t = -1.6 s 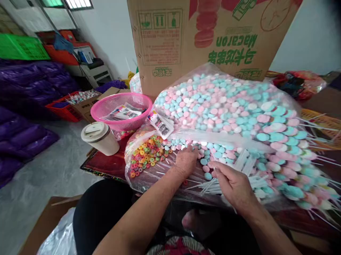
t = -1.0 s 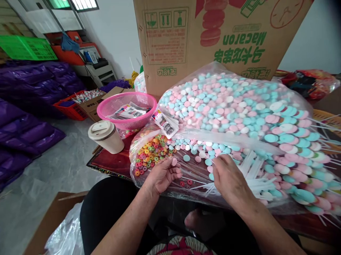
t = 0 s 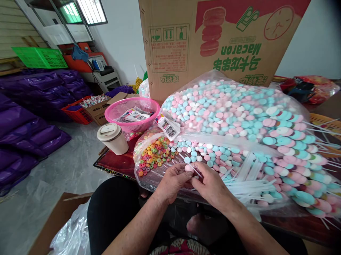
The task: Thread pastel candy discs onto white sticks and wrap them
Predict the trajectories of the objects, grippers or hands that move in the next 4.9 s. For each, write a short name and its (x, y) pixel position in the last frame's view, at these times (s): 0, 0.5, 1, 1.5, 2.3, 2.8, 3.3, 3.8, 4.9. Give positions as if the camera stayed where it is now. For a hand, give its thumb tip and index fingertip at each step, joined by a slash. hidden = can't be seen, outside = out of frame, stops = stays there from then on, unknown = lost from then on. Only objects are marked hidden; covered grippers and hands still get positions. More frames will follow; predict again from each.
white candy skewer stick: (196, 172) (194, 173) (196, 173) (194, 174) (197, 177) (220, 170) (204, 179) (201, 182) (198, 181)
pink candy disc: (189, 168) (185, 166) (186, 166) (186, 168) (193, 173) (221, 170) (205, 179) (201, 182) (199, 181)
left hand: (196, 172)/(195, 170) (192, 169)/(190, 166) (192, 171)/(190, 166) (187, 173)/(192, 169) (191, 177)/(197, 170) (187, 159)/(186, 154) unknown
right hand: (193, 174)/(189, 170) (205, 185)/(193, 170) (214, 189)/(200, 174) (208, 189)/(198, 176) (200, 181)/(194, 184) (219, 175)/(218, 180) (209, 184)/(212, 194) (204, 186)/(204, 193) (201, 185)/(202, 196)

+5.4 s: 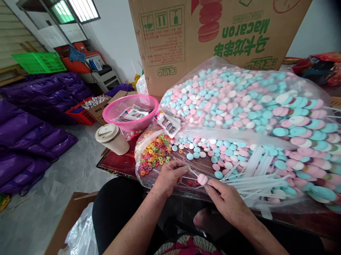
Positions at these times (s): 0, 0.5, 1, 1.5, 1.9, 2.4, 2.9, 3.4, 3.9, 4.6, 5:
white candy skewer stick: (202, 179) (199, 181) (202, 179) (208, 173) (203, 178) (203, 178) (202, 176) (201, 176) (204, 175) (204, 171) (202, 170)
pink candy disc: (202, 179) (200, 181) (202, 180) (208, 173) (204, 178) (204, 178) (203, 177) (202, 177) (205, 177) (205, 173) (204, 171)
green candy ring: (188, 167) (187, 168) (190, 167) (188, 167) (188, 166) (191, 168) (199, 173) (198, 174) (201, 173) (201, 169) (200, 168)
orange candy ring: hidden hidden hidden hidden hidden hidden hidden (191, 163) (193, 163) (199, 167) (198, 166)
left hand: (189, 166)/(187, 167) (188, 166)/(185, 167) (192, 166)/(190, 166) (188, 166)/(185, 167) (190, 168)/(190, 168) (191, 171)/(194, 171) (181, 152)/(182, 152) (194, 166)/(192, 162) (194, 167)/(195, 165) (188, 159)/(191, 156) (187, 165)/(190, 164)
right hand: (205, 183)/(206, 193) (203, 185)/(205, 195) (204, 183)/(207, 194) (209, 181)/(212, 192) (208, 184)/(206, 192) (209, 185)/(205, 190) (206, 181)/(209, 194) (206, 181)/(203, 189) (208, 180)/(207, 191) (211, 178)/(208, 183) (209, 177)/(206, 180)

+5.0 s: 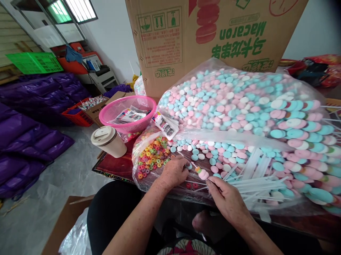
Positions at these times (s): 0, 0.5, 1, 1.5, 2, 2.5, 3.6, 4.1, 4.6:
white candy skewer stick: (201, 173) (203, 176) (202, 177) (200, 177) (201, 177) (201, 175) (210, 168) (206, 169) (204, 169)
pink candy disc: (204, 174) (206, 178) (204, 179) (202, 179) (203, 179) (203, 177) (213, 171) (209, 172) (207, 172)
blue candy disc: (189, 166) (193, 167) (188, 163) (189, 165) (191, 165) (191, 164) (205, 163) (201, 164) (199, 165)
left hand: (186, 167)/(189, 166) (190, 170)/(192, 169) (190, 167)/(188, 165) (190, 168)/(190, 164) (192, 168)/(191, 165) (193, 167)/(193, 164) (196, 158)/(198, 155) (195, 157)/(193, 158) (197, 159)/(195, 157)
right hand: (209, 180)/(205, 183) (209, 182)/(207, 188) (208, 183)/(206, 189) (206, 183)/(204, 189) (207, 182)/(205, 187) (207, 182)/(204, 187) (219, 176)/(215, 180) (214, 179)/(213, 185) (213, 179)/(214, 189)

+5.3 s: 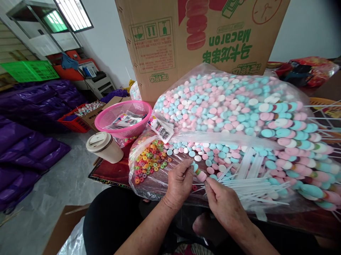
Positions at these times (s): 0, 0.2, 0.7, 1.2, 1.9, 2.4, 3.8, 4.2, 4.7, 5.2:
white candy skewer stick: (199, 174) (198, 175) (193, 174) (216, 161) (256, 138) (191, 182) (194, 182) (195, 189) (212, 200) (213, 198)
pink candy disc: (202, 176) (200, 177) (196, 178) hidden hidden hidden (198, 186) (200, 194) (218, 208) (218, 203)
blue candy disc: (194, 166) (195, 167) (188, 166) hidden hidden hidden (187, 178) (188, 182) (207, 191) (206, 190)
left hand: (191, 168)/(195, 161) (193, 169)/(197, 162) (194, 162)/(189, 155) unknown
right hand: (208, 185)/(205, 190) (205, 186)/(200, 189) (199, 180)/(198, 189) unknown

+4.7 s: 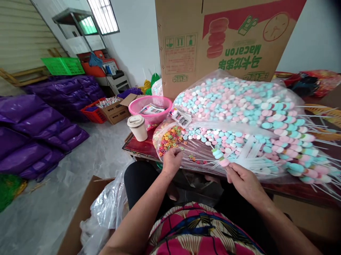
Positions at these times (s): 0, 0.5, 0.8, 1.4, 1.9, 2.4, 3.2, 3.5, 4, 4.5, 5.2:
white candy skewer stick: (221, 158) (219, 160) (208, 162) (205, 153) (221, 144) (213, 146) (211, 149) (219, 147) (211, 150) (210, 150) (204, 145)
pink candy disc: (224, 162) (224, 163) (213, 164) (211, 153) (226, 146) (219, 147) (217, 150) (225, 149) (220, 153) (219, 153) (215, 147)
blue candy disc: (217, 153) (216, 155) (205, 158) (204, 151) (220, 139) (211, 142) hidden hidden hidden hidden hidden
green candy ring: hidden hidden (197, 153) (201, 148) (217, 136) (208, 139) (206, 144) (214, 141) (208, 145) (207, 145) hidden
white candy disc: hidden hidden hidden hidden hidden (204, 133) (203, 142) (211, 138) (204, 142) hidden hidden
left hand: (184, 153)/(185, 152) (186, 151)/(187, 150) (197, 150)/(196, 148) (201, 151)/(204, 147) (209, 143)/(211, 142) (205, 131)/(203, 133) (204, 143)/(205, 142) (203, 137)/(205, 134) (206, 140)/(205, 138) (203, 141)/(206, 137) (205, 135)/(199, 134)
right hand: (224, 167)/(230, 180) (225, 166)/(230, 178) (218, 167)/(215, 174) (216, 156)/(213, 162) (228, 147)/(231, 158) (221, 150)/(225, 159) (222, 155)/(220, 160) (228, 153)/(227, 160) (224, 155)/(224, 163) (223, 155)/(221, 163) (220, 156)/(215, 154)

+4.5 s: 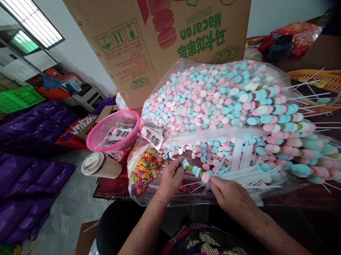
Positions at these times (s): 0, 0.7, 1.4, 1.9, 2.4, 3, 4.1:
white candy skewer stick: (196, 171) (188, 166) (188, 164) (267, 72) (251, 90) stops
pink candy disc: (206, 177) (200, 172) (200, 169) hidden hidden hidden hidden
blue candy disc: (185, 164) (182, 156) (185, 158) hidden hidden hidden hidden
pastel candy disc: hidden hidden hidden hidden hidden (187, 158) (175, 167)
left hand: (183, 167)/(186, 159) (183, 158)/(179, 153) (185, 161)/(182, 158) (192, 169)/(193, 165) (200, 178)/(200, 177) (187, 160)/(189, 156) (179, 165)/(178, 164)
right hand: (211, 182)/(211, 190) (208, 185)/(202, 181) (207, 189)/(199, 178) (292, 73)/(282, 83) (238, 170)/(240, 174) (239, 168)/(233, 172) (192, 158)/(191, 158)

